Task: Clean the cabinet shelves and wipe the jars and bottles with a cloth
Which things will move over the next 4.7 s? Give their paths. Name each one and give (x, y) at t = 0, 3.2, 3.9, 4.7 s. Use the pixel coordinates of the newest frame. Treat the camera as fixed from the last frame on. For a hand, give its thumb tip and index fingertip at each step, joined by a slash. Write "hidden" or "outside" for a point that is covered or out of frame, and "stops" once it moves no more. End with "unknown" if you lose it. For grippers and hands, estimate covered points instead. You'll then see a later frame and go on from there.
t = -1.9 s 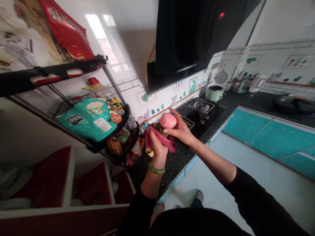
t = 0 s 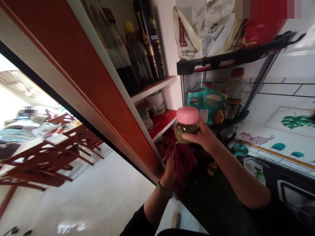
pink-red cloth: (184, 161) (223, 196) (243, 226) (265, 196)
glass jar with pink lid: (187, 125) (168, 104) stops
sauce bottle with yellow label: (212, 169) (212, 169) (213, 167) (252, 188)
left hand: (178, 144)/(183, 148) (208, 198)/(213, 191) (216, 172)/(212, 165) (258, 200)/(254, 183)
right hand: (180, 136)/(184, 117) (227, 186)/(222, 183) (252, 217)/(239, 207) (260, 191)/(269, 189)

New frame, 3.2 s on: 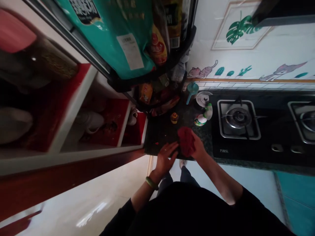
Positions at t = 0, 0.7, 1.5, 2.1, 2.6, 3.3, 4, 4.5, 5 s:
pink-red cloth: (186, 141) (201, 150) (218, 132) (278, 194) outside outside outside (239, 207) hidden
sauce bottle with yellow label: (174, 118) (173, 120) (203, 129) (233, 174) (220, 204) (240, 216) (226, 179) (228, 163) (247, 235)
left hand: (176, 151)/(179, 143) (177, 123)/(173, 118) (212, 136)/(207, 122) (238, 199)/(230, 176) outside/(221, 209) outside/(237, 217) (227, 205)/(228, 170) (226, 183)/(225, 157) outside/(228, 220)
right hand: (188, 131)/(183, 131) (206, 140)/(197, 140) (215, 131)/(219, 122) (293, 196)/(271, 158) outside/(265, 186) unknown

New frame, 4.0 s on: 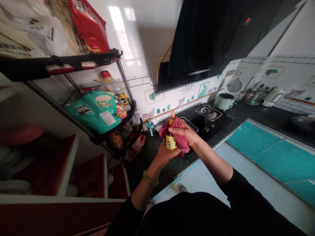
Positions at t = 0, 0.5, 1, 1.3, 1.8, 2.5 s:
pink-red cloth: (180, 138) (175, 140) (191, 141) (172, 138) (185, 141) (181, 142)
sauce bottle with yellow label: (171, 138) (170, 134) (175, 140) (169, 131) (171, 138) (168, 134)
left hand: (182, 150)/(177, 140) (177, 144)/(172, 136) (178, 151)/(181, 151) (175, 139)/(169, 131) (176, 149)/(178, 146) (175, 145)/(173, 137)
right hand: (168, 130)/(169, 126) (169, 124)/(173, 123) (178, 123)/(172, 118) (167, 119)/(173, 118) (169, 121)/(167, 119) (165, 117)/(165, 117)

